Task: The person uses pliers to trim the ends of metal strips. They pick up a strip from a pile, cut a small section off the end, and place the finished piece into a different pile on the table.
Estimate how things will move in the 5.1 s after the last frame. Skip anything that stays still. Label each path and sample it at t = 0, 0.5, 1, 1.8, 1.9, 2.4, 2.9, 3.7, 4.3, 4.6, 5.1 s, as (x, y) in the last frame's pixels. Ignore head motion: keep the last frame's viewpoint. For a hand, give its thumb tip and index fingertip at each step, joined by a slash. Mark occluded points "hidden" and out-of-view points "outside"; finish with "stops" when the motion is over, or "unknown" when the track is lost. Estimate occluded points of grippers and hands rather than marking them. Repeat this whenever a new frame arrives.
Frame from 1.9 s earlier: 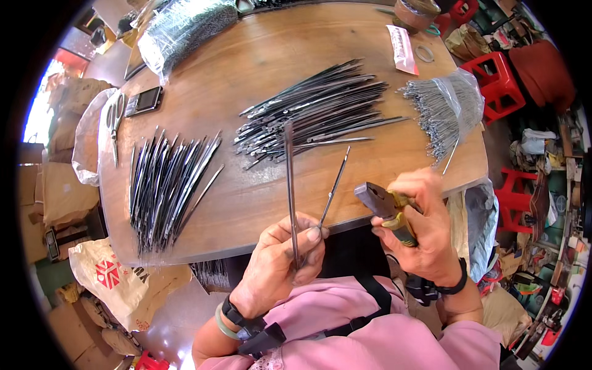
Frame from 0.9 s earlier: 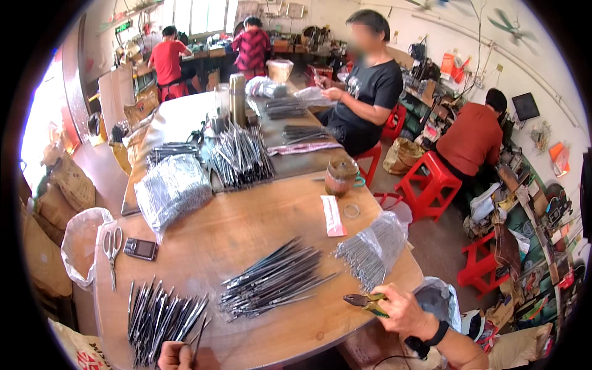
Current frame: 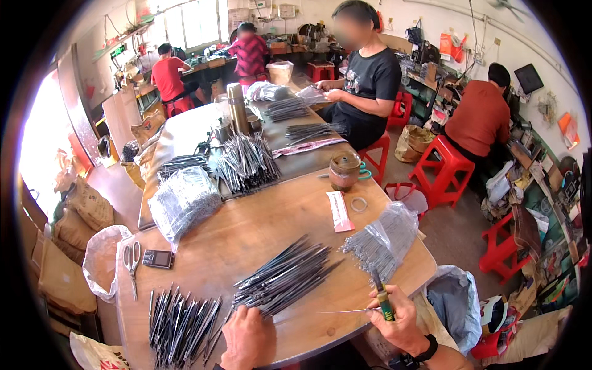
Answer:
yellow-green pliers: (382, 296) (384, 292) (383, 294) (357, 323) (369, 310) (335, 339) (341, 338) (332, 340) (317, 349) (316, 354) (346, 354)
hinged metal strip: (259, 305) (244, 321) (261, 346) (289, 351) (283, 350) (298, 354) (298, 354) (312, 357) (312, 359) (304, 363) (303, 365)
thin wire rod: (350, 311) hidden hidden (318, 358) (323, 353) (318, 366) (319, 367) (323, 367) outside outside hidden
left hand: (262, 317)/(260, 315) (255, 349)/(256, 343) (282, 368)/outside (296, 369)/(296, 368) (291, 369)/(292, 369) outside outside outside outside outside (298, 364)/(303, 362)
right hand: (369, 312)/(373, 306) (372, 318)/(371, 312) (360, 330)/(362, 324) (341, 346)/(343, 341) (350, 339)/(352, 334) (327, 363)/(325, 349) (335, 360)/(334, 348) (343, 353)/(339, 344) (338, 357)/(334, 350) (340, 361)/(332, 353) outside/(339, 357)

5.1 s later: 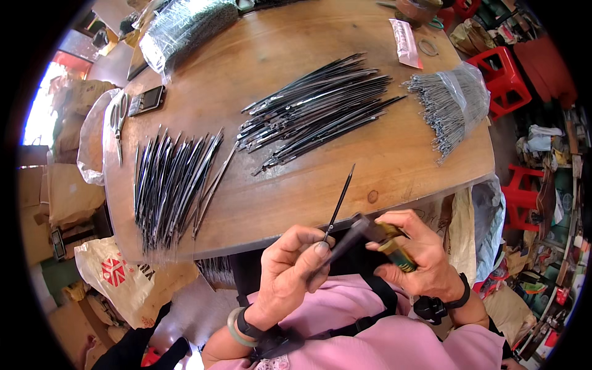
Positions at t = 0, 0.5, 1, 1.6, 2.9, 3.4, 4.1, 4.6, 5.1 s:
yellow-green pliers: (387, 240) (344, 245) (422, 114) (446, 114) (427, 209) (348, 215) (334, 228) (354, 244) (408, 160)
hinged metal strip: (328, 248) (319, 251) (193, 179) hidden hidden hidden hidden hidden hidden
hinged metal strip: hidden hidden hidden (268, 166) (303, 236) (296, 228) (321, 210) (321, 249) (212, 195)
thin wire rod: hidden hidden hidden hidden (359, 239) (336, 243) hidden hidden hidden
left hand: (321, 246)/(328, 242) (307, 238)/(309, 239) (191, 211)/(177, 179) (262, 182)/(260, 173) (321, 262)/(321, 248) (321, 264)/(320, 265) (327, 239)/(332, 241) (309, 241)/(311, 236) (208, 216)/(209, 221)
right hand: (378, 272)/(378, 243) (355, 273)/(361, 252) (446, 135)/(445, 125) (484, 145)/(485, 134) (403, 221)/(411, 210) (376, 224)/(372, 215) (362, 235)/(360, 227) (362, 274)/(354, 247) (412, 192)/(409, 169)

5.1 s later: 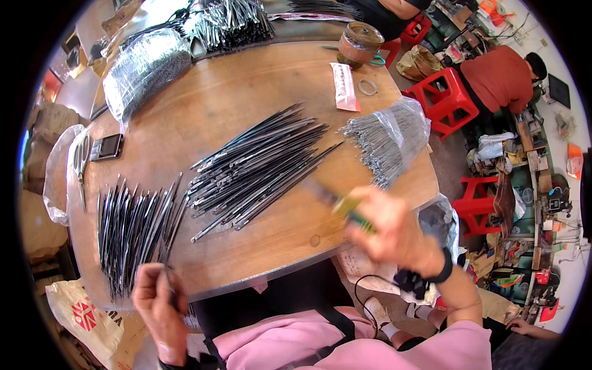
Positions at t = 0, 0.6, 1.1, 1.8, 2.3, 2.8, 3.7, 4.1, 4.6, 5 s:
yellow-green pliers: (344, 205) (366, 159) (379, 164) (387, 212) (338, 247) (288, 262) (310, 284) (286, 281) (341, 194) (432, 206)
hinged metal strip: hidden (202, 226) (217, 244) (234, 258) (261, 279) (249, 287) (277, 300) (247, 277) (178, 226) hidden
thin wire rod: hidden hidden hidden hidden (300, 281) (281, 292) hidden hidden hidden hidden
left hand: (167, 269)/(169, 273) (189, 240)/(186, 233) (188, 257)/(192, 255) (236, 298)/(250, 269) (278, 305)/(277, 300) (259, 312)/(268, 290) (265, 290)/(269, 280) (243, 284)/(246, 280) (184, 272)/(175, 250) (249, 236)/(241, 234)
right hand: (351, 234)/(346, 214) (399, 181)/(395, 167) (415, 181)/(410, 173) (395, 244)/(388, 238) (337, 266)/(335, 250) (318, 271)/(310, 264) (323, 308)/(312, 285) (307, 306)/(307, 285) (371, 203)/(371, 193) (390, 231)/(395, 222)

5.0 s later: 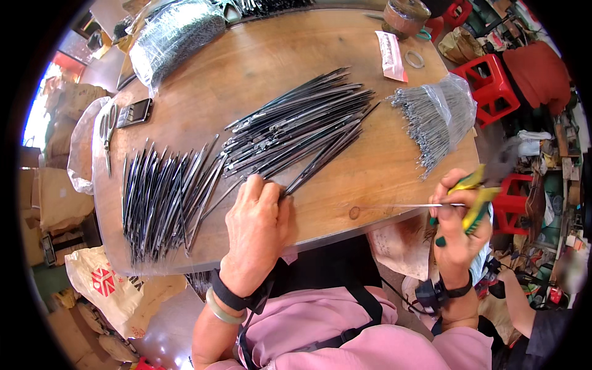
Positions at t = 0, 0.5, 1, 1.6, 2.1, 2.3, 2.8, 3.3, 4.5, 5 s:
yellow-green pliers: (481, 188) (439, 196) (442, 199) (327, 228) (332, 241) (367, 237) (322, 262) (317, 249) (510, 171) (445, 181)
hinged metal strip: (282, 185) (245, 210) (284, 242) (305, 246) (295, 257) (299, 257) (294, 256) (284, 236) hidden hidden
hinged metal strip: hidden hidden hidden hidden hidden hidden hidden hidden (263, 182) (271, 243)
thin wire rod: (421, 205) (386, 228) (351, 249) (317, 260) hidden hidden hidden hidden hidden hidden
thin wire rod: hidden hidden hidden hidden hidden hidden hidden hidden (401, 170) (350, 243)
left hand: (284, 202)/(277, 199) (221, 249)/(224, 241) (302, 275)/(300, 268) (296, 273)/(304, 261) (307, 253)/(315, 257) (290, 251)/(294, 251) (278, 254)/(275, 257) (271, 243)/(268, 249) (231, 226)/(240, 204) (296, 264)/(298, 253)
right hand: (437, 208)/(442, 199) (447, 219)/(439, 212) (403, 232)/(407, 222) (354, 245)/(349, 233) (355, 247)/(352, 235) (357, 270)/(355, 247) (335, 288)/(338, 267) (333, 282)/(341, 256) (489, 190)/(489, 176) (424, 220)/(419, 209)

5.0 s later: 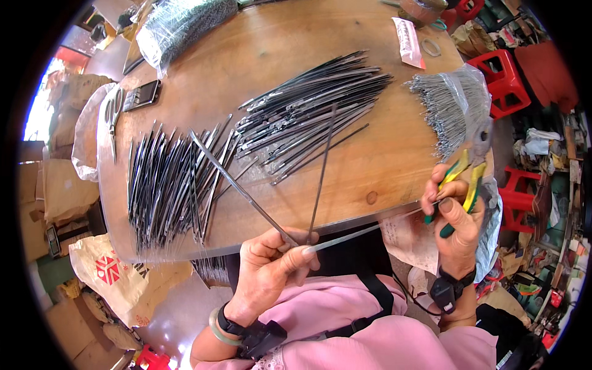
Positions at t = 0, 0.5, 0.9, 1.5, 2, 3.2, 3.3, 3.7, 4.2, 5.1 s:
yellow-green pliers: (467, 169) (350, 209) (345, 220) (394, 221) (348, 242) (437, 132) (448, 133) (519, 168) (474, 171) (375, 194)
hinged metal strip: (287, 227) (305, 229) (324, 235) (309, 235) (317, 241) hidden hidden hidden hidden hidden
hinged metal strip: hidden hidden hidden hidden hidden (285, 172) (293, 175) (274, 174) (294, 211) (303, 218)
thin wire rod: (370, 228) (342, 241) (335, 254) hidden hidden hidden hidden hidden hidden hidden
thin wire rod: hidden hidden hidden hidden hidden hidden hidden (432, 170) (383, 226) (349, 227)
left hand: (312, 249)/(315, 237) (324, 272)/(325, 265) (327, 241)/(336, 240) (319, 235)/(321, 234) (308, 236)/(299, 236) (262, 193)/(265, 189) (257, 204)/(259, 205) (256, 221)/(259, 198) (317, 240)/(318, 228) (322, 256)/(322, 250)
right hand: (446, 208)/(440, 197) (378, 222)/(379, 213) (381, 232)/(374, 217) (382, 252)/(384, 227) (358, 268)/(361, 249) (474, 160)/(476, 151) (484, 169)/(491, 161) (495, 189)/(495, 179) (461, 204)/(458, 192) (391, 215)/(392, 197)

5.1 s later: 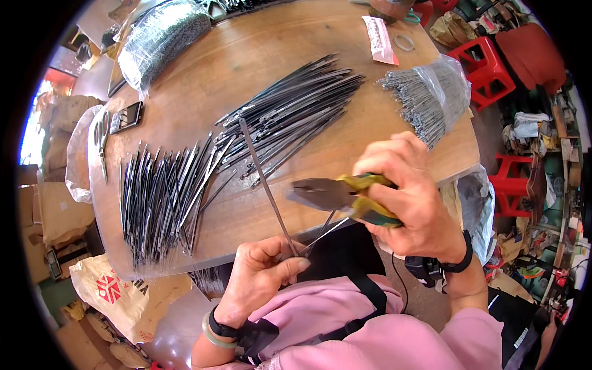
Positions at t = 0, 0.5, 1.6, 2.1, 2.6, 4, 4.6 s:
yellow-green pliers: (350, 197) (324, 217) (333, 241) (334, 189) (333, 179) (414, 116) (550, 147)
hinged metal strip: (285, 227) (277, 239) (305, 246) (205, 204) (194, 180) hidden hidden
hinged metal strip: hidden hidden hidden hidden hidden (277, 164) (282, 196)
thin wire rod: (328, 231) (320, 249) hidden hidden hidden hidden hidden
pile of dark metal strips: (162, 203) (162, 203) (162, 203) (162, 203) (154, 195) (146, 199) (146, 199)
left hand: (307, 262)/(306, 256) (302, 251)/(316, 242) (289, 241)/(296, 239) (186, 228)/(187, 218) (180, 217)/(161, 204) (253, 195)/(253, 184) (248, 243)/(255, 216)
right hand: (369, 216)/(367, 199) (357, 226)/(353, 217) (343, 268)/(339, 247) (324, 226)/(332, 209) (329, 215)/(332, 199) (432, 143)/(434, 129) (476, 165)/(485, 150)

